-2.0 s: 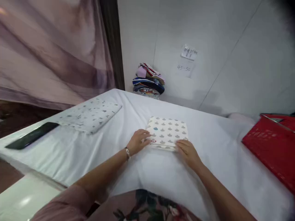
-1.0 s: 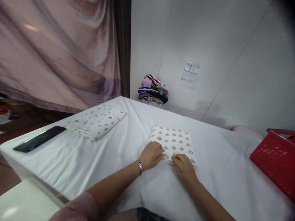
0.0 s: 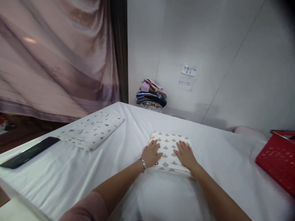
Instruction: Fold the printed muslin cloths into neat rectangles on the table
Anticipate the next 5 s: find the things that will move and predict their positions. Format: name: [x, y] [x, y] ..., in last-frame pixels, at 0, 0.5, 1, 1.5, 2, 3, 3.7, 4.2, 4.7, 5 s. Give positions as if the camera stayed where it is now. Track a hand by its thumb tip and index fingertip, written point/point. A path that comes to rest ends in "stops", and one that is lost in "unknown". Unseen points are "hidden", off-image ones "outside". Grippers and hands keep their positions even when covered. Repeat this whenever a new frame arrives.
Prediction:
folded cream cloth with grey motifs: [171, 151] [171, 151] [166, 151] [163, 152] [166, 161] [166, 162] [165, 162] [165, 162] [166, 162] [173, 153]
right hand: [175, 150]/[176, 143] [186, 149]/[188, 144] [183, 162]/[183, 154] [178, 146]/[180, 143] [187, 167]/[190, 162] [181, 162]/[183, 153] [161, 163]/[161, 151] [165, 145]/[166, 138] [180, 154]/[184, 148] [186, 147]/[190, 141]

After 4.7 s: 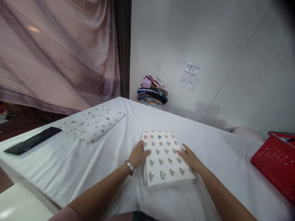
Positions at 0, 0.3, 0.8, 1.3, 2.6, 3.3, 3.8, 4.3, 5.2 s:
folded cream cloth with grey motifs: [165, 157] [172, 148] [172, 147] [174, 147] stops
left hand: [148, 150]/[143, 140] [155, 143]/[150, 133] [155, 145]/[154, 145] [157, 151]/[156, 153] [158, 134]/[157, 137] [160, 129]/[159, 125] [161, 133]/[160, 127] [161, 133]/[160, 127] [161, 145]/[157, 136]
right hand: [178, 150]/[183, 144] [185, 144]/[189, 138] [181, 150]/[180, 145] [161, 159]/[161, 159] [156, 173]/[152, 163] [155, 176]/[150, 161] [161, 164]/[160, 148] [175, 157]/[174, 148] [195, 154]/[193, 153]

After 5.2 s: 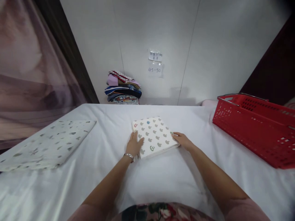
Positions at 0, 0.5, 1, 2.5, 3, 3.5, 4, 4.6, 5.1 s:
folded cream cloth with grey motifs: [153, 135] [155, 136] [154, 136] [148, 141] [147, 139] [145, 140] stops
left hand: [142, 138]/[137, 132] [142, 143]/[137, 135] [142, 144]/[137, 137] [139, 146]/[138, 149] [140, 146]/[138, 155] [142, 147]/[140, 156] [142, 148]/[141, 156] [142, 149]/[139, 158] [143, 149]/[139, 161]
right hand: [172, 134]/[172, 134] [172, 137]/[173, 135] [176, 149]/[174, 136] [150, 151]/[147, 147] [137, 138]/[137, 136] [137, 126]/[139, 129] [138, 126]/[139, 127] [137, 131]/[137, 128] [136, 131]/[136, 129]

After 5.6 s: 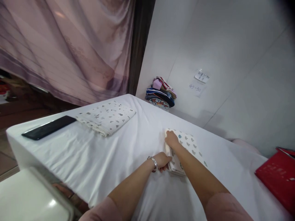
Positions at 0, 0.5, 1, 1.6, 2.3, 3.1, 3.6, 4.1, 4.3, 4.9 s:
folded cream cloth with grey motifs: [183, 151] [186, 152] [185, 151] [184, 154] [199, 167] [195, 163] [194, 168] [193, 171] [190, 155] [190, 146]
left hand: [173, 158]/[167, 169] [172, 158]/[167, 169] [171, 158]/[165, 168] [175, 163]/[171, 170] [166, 149]/[167, 148] [168, 141]/[170, 139] [173, 147]/[171, 144] [178, 146]/[173, 147] [176, 137]/[172, 137] [173, 143]/[173, 140]
right hand: [167, 138]/[167, 135] [177, 158]/[174, 151] [174, 178]/[172, 162] [198, 155]/[201, 151] [182, 170]/[181, 157] [181, 182]/[178, 160] [212, 165]/[214, 161] [211, 163]/[211, 163] [209, 151]/[210, 150] [195, 162]/[191, 161]

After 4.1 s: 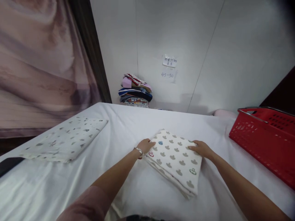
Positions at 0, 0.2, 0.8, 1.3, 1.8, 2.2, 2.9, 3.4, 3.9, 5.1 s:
folded cream cloth with grey motifs: [174, 159] [169, 146] [165, 138] [165, 138] [164, 138] [165, 140] [165, 140] [163, 138] stops
left hand: [155, 142]/[153, 144] [151, 133]/[150, 134] [149, 141]/[150, 138] [150, 144]/[153, 143] [149, 146]/[152, 144] [151, 149]/[153, 146] [150, 149]/[152, 146] [148, 146]/[152, 145] [147, 148]/[152, 144] [147, 150]/[152, 143]
right hand: [189, 145]/[190, 145] [185, 135]/[187, 133] [170, 152]/[168, 152] [172, 153]/[169, 156] [169, 158]/[169, 158] [170, 160]/[167, 157] [170, 160]/[167, 156] [172, 157]/[167, 155] [172, 158]/[168, 155] [168, 158]/[165, 150]

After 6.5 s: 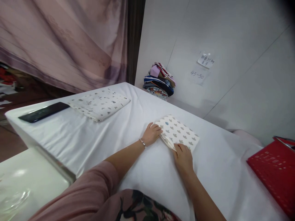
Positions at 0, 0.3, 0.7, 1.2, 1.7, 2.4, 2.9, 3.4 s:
left hand: [160, 134]/[163, 133] [161, 137]/[166, 131] [163, 137]/[167, 136] [163, 137]/[165, 137] [167, 142]/[168, 143] [162, 132]/[162, 135] [156, 133]/[157, 133] [162, 140]/[159, 144]
right hand: [175, 149]/[174, 145] [175, 150]/[173, 144] [176, 151]/[172, 142] [172, 153]/[169, 144] [172, 155]/[169, 144] [188, 136]/[190, 135] [190, 142]/[191, 143] [167, 152]/[167, 145]

